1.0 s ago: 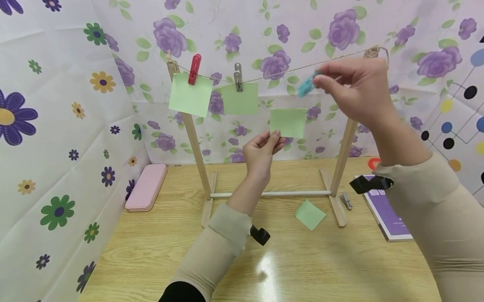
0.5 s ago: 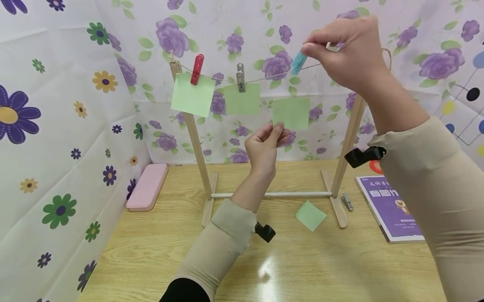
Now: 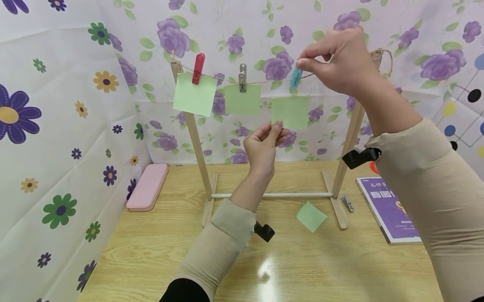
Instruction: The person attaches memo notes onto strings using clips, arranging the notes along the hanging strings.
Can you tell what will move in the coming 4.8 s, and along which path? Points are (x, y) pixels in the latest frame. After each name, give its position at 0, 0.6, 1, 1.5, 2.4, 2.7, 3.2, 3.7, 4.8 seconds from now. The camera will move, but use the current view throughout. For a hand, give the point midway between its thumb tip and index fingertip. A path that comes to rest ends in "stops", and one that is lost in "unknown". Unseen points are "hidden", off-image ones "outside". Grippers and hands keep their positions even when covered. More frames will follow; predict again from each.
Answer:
green memo note: (290, 112) (291, 109) (291, 105) (292, 105) (294, 100) (294, 99) (292, 94) stops
green memo note: (312, 216) (312, 216) (312, 216) (312, 216) (312, 216) (312, 216) (312, 216) (312, 216) (301, 222)
left hand: (276, 121) (279, 119) (278, 118) (278, 118) (283, 114) (285, 116) (280, 118) (290, 169) (294, 217)
right hand: (294, 64) (292, 70) (291, 72) (292, 75) (292, 60) (325, 58) (369, 129) (341, 181) (343, 200)

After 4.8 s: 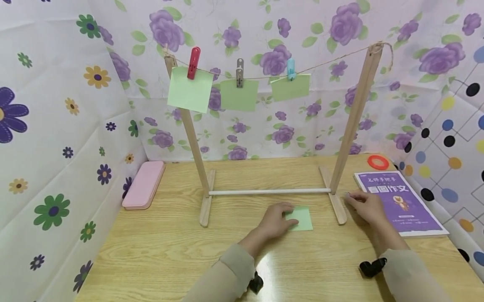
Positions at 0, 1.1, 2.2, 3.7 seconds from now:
green memo note: (299, 219) (291, 205) (302, 164) (338, 104)
gray clothespin: (348, 198) hidden (361, 172) (369, 45)
left hand: (292, 213) (280, 199) (290, 167) (317, 119)
right hand: (340, 196) (349, 190) (358, 171) (370, 32)

